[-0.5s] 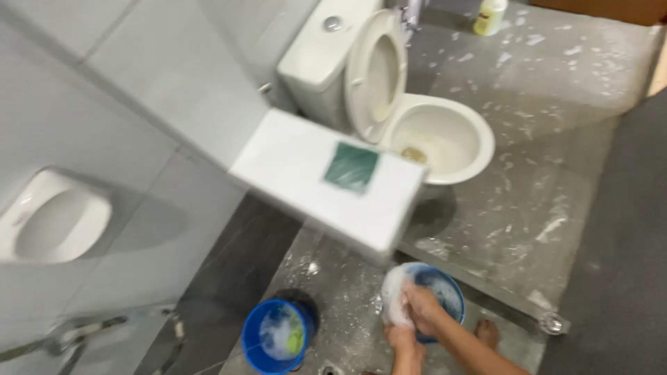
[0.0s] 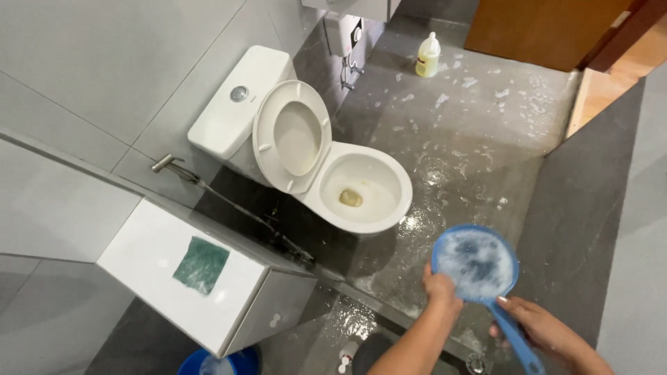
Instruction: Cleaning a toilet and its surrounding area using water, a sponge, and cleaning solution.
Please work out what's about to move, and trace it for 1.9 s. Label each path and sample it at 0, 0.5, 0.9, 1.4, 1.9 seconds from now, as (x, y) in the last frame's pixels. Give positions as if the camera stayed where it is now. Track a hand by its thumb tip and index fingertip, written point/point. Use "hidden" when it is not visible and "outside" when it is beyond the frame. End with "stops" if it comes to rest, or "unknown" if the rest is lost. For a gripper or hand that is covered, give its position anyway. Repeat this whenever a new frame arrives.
blue plastic water dipper: (476, 267) (373, 110) (276, 50) (296, 32) (268, 52)
left hand: (431, 263)/(440, 250) (309, 105)/(308, 97) (265, 106)/(261, 105) (215, 136)/(197, 134) (275, 109)/(268, 101)
right hand: (500, 294)/(496, 306) (390, 145)/(391, 151) (295, 75)/(303, 79) (311, 59)/(323, 61) (294, 74)/(302, 69)

